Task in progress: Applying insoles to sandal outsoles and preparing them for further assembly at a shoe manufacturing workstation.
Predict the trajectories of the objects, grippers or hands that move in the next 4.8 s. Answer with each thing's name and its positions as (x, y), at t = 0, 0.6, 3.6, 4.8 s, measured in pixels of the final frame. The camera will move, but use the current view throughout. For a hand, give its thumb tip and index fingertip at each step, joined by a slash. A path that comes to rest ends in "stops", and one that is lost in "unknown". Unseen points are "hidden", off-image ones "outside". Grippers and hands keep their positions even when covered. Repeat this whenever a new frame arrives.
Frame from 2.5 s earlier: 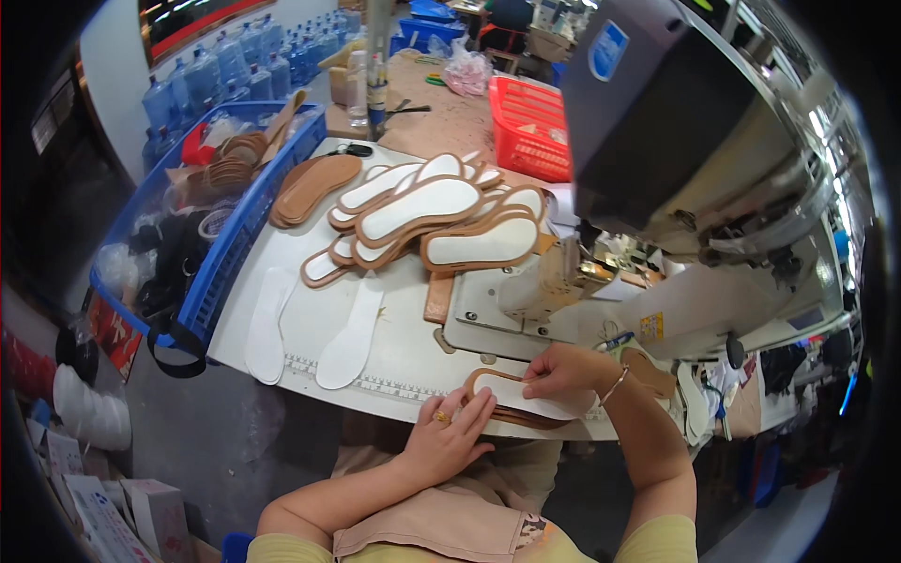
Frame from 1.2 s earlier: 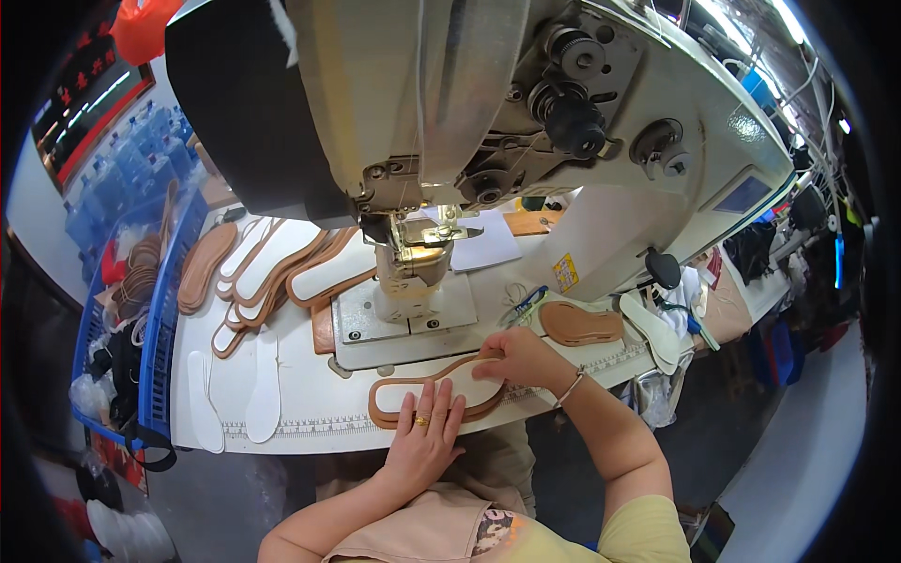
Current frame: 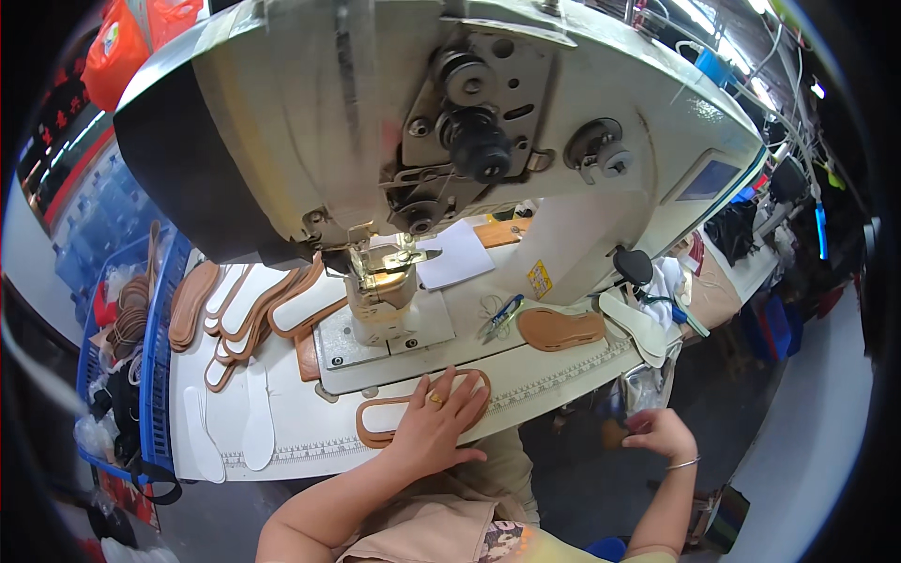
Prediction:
brown sandal outsole: (422, 410) (422, 403) (255, 295) (255, 295)
white insole: (422, 407) (415, 403) (256, 291) (256, 291)
white insole: hidden hidden (193, 409) (267, 407)
left hand: (482, 457)/(481, 392) (411, 433)/(387, 385) unknown
right hand: (625, 444)/(629, 425) (468, 407)/(476, 377) (208, 417)/(206, 408) (282, 437)/(271, 393)

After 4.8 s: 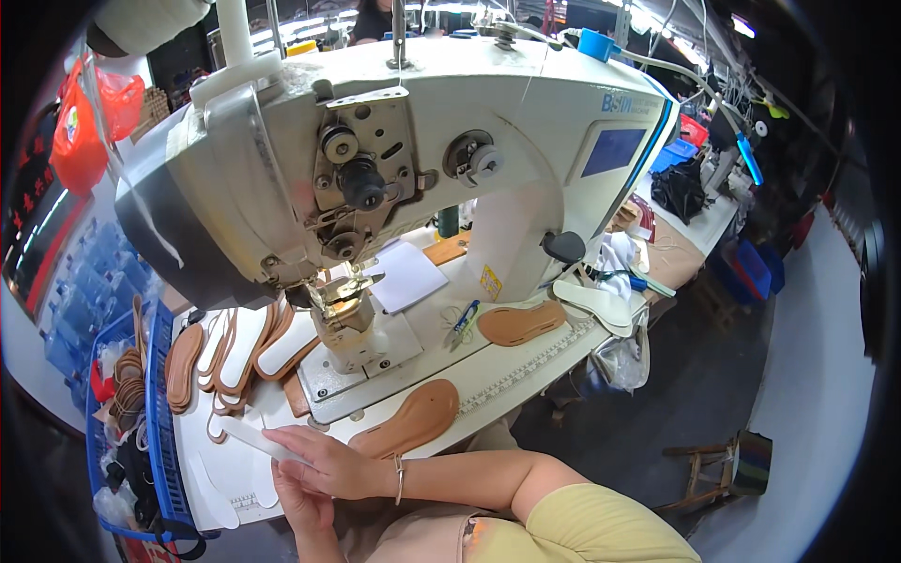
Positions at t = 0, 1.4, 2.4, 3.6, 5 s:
white insole: (268, 443) (363, 471) (410, 483) (416, 487) (417, 427)
left hand: (278, 464)/(279, 441) (346, 468)/(345, 458) (396, 486)/(407, 482) (406, 484)/(413, 487) (387, 479)/(377, 471)
right hand: (285, 467)/(268, 429) (374, 501)/(348, 450) (407, 489)/(405, 480) (409, 492)/(401, 478) (398, 429)/(406, 424)

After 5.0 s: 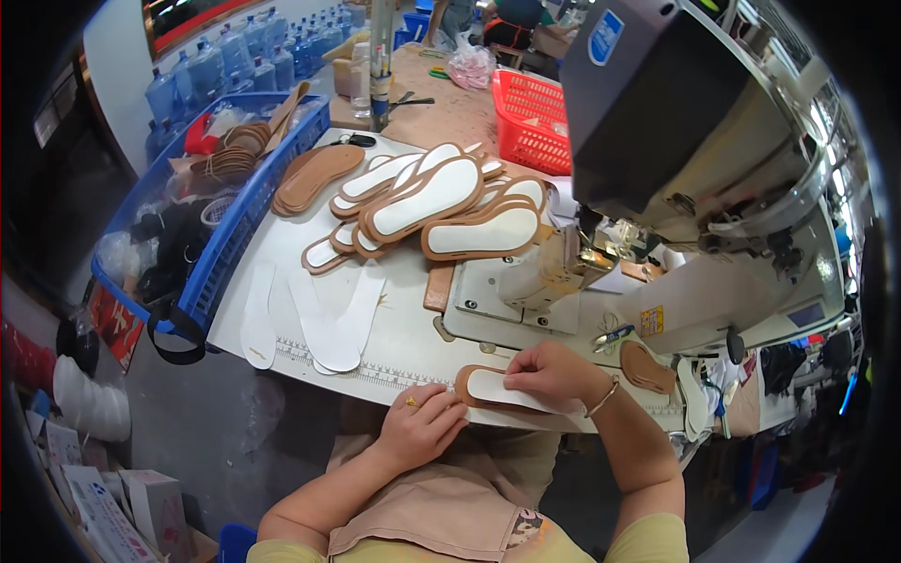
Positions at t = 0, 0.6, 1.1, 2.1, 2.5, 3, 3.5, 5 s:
brown sandal outsole: (512, 393) (512, 393) (512, 393) (512, 393) (512, 393) (512, 393) (518, 384) (465, 201)
white insole: (524, 393) (517, 391) (518, 389) (508, 388) (509, 385) (513, 386) (516, 383) (464, 198)
tan backing paper: hidden hidden hidden hidden (581, 378) (641, 431) hidden hidden
left hand: (462, 420)/(462, 408) (463, 420)/(465, 402) (462, 431)/(474, 390) (504, 451)/(522, 395) (504, 451)/(523, 395) (530, 446)/(542, 385) (513, 433)/(539, 381) (355, 340)/(330, 310)
right hand: (510, 384)/(512, 382) (503, 385)/(508, 384) (517, 389)/(521, 376) (552, 383)/(557, 378) (588, 371)/(590, 369) (680, 424)/(681, 420) (622, 425)/(627, 414) (564, 385)/(564, 381)

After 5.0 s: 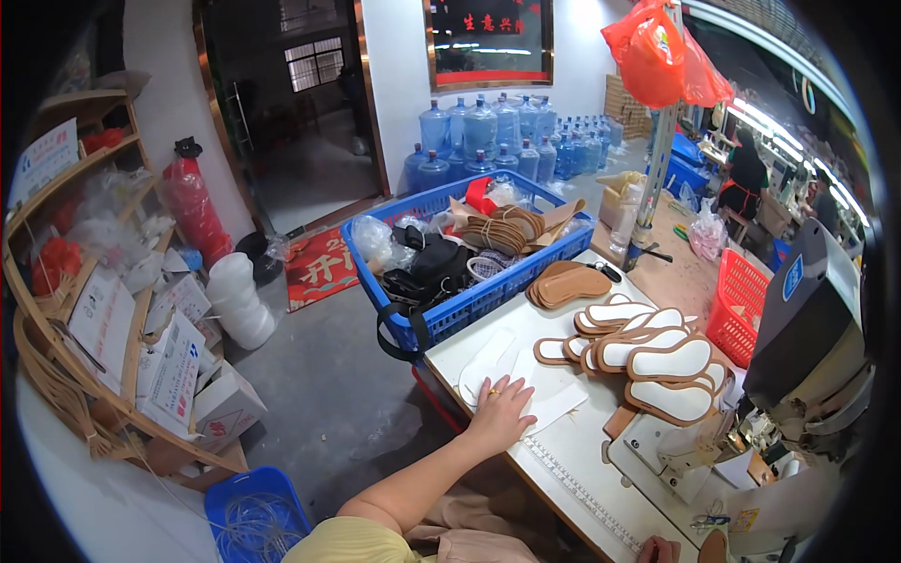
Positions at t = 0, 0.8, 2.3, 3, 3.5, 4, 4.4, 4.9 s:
white insole: (552, 407) (562, 413) (563, 425) (563, 425) (579, 414) (619, 480) (602, 537) (582, 559)
white insole: (518, 377) (534, 380) (546, 396) stops
brown sandal outsole: hidden hidden (605, 525) (667, 552) (616, 532) (632, 527) stops
brown outsole with printed pale underside: hidden hidden hidden (620, 515) (656, 481) stops
left hand: (533, 423)/(529, 390) (553, 432)/(552, 397) (568, 529)/(603, 496) (611, 499)/(621, 494) (578, 428)/(579, 397) (603, 480)/(611, 471) (601, 510)/(604, 512) (572, 550)/(570, 551)
right hand: (652, 541)/(654, 538) (646, 546)/(650, 543) (572, 537)/(604, 504) (635, 548)/(683, 535) (589, 544)/(631, 510) (626, 493)/(637, 480) (611, 520)/(607, 519) (578, 556)/(583, 553)

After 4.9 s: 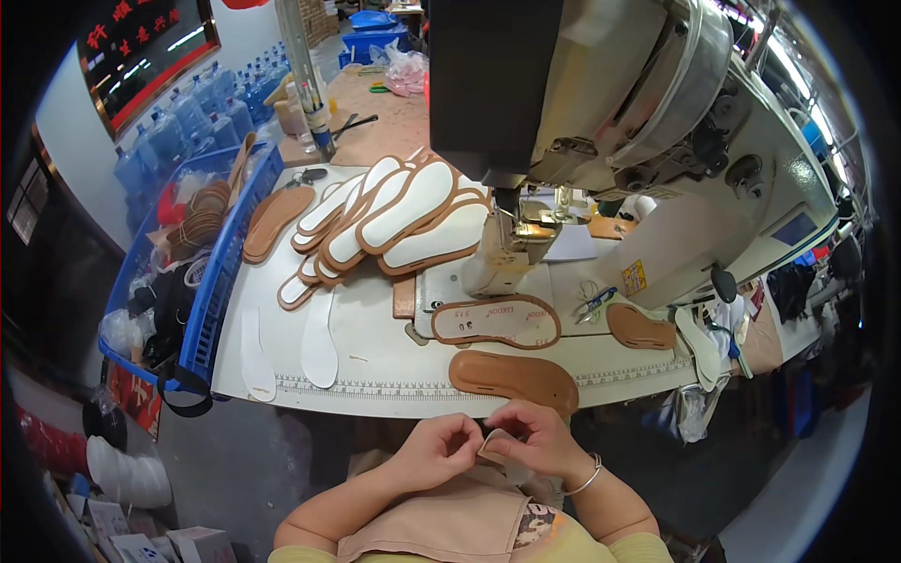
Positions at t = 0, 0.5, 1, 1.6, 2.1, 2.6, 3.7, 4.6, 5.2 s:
white insole: (496, 445) (510, 450) (493, 431) (492, 427) (475, 437) (470, 423) (467, 426) (476, 411) (441, 370)
left hand: (479, 444)/(478, 445) (483, 425)/(483, 431) (484, 428)/(485, 428) (480, 446)/(484, 432) (466, 455)/(469, 447) (460, 428)/(462, 423) (464, 426)/(453, 414) (469, 429)/(472, 419) (429, 399)/(425, 397)
right hand: (490, 445)/(491, 439) (500, 438)/(505, 423) (498, 431)/(498, 427) (493, 438)/(497, 432) (475, 459)/(481, 456) (478, 434)/(480, 425) (475, 434)/(475, 427) (499, 402)/(492, 402) (455, 389)/(458, 381)

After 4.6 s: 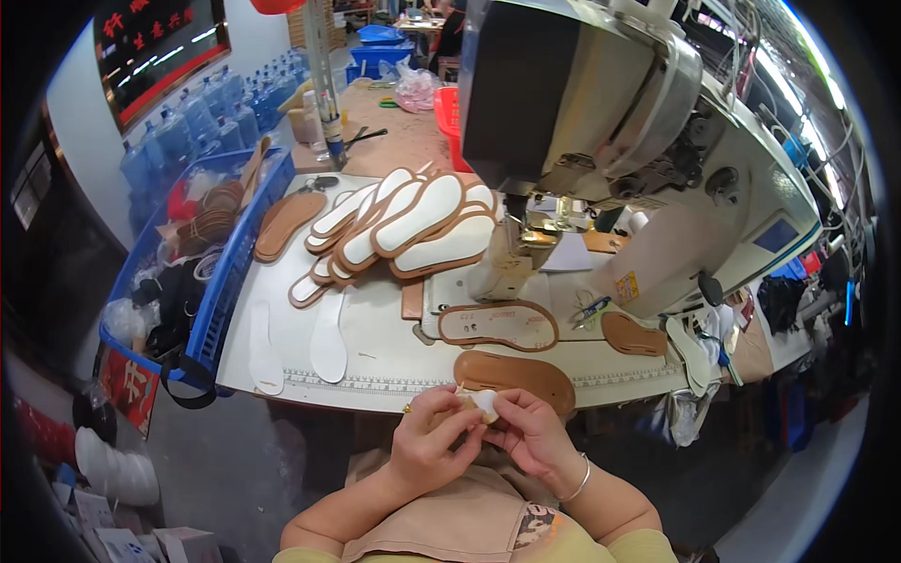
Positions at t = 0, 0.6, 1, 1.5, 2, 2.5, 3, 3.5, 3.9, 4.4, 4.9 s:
white insole: (481, 404) (455, 359) (456, 368) (447, 373) (456, 376) (482, 401) (505, 433) (577, 400) (515, 398) (518, 400) (521, 404)
brown sandal outsole: (515, 379) (515, 379) (515, 379) (515, 379) (515, 379) (515, 379) (515, 379) (511, 385) (501, 394) stops
left hand: (474, 422)/(478, 411) (439, 390)/(436, 386) (431, 379)/(428, 372) (427, 380)/(429, 378) (431, 372)/(429, 346) (442, 359)/(454, 365) (490, 389)/(503, 400) (488, 443)/(494, 392) (462, 442)/(461, 419) (462, 443)/(461, 418) (460, 437)/(464, 403)
right hand: (501, 398)/(495, 399) (464, 380)/(466, 374) (457, 378)/(459, 373) (467, 372)/(460, 366) (477, 376)/(473, 348) (511, 419)/(492, 379) (524, 453)/(504, 426) (562, 392)/(548, 364) (486, 393)/(486, 381) (486, 395)/(490, 385) (494, 399)/(494, 384)

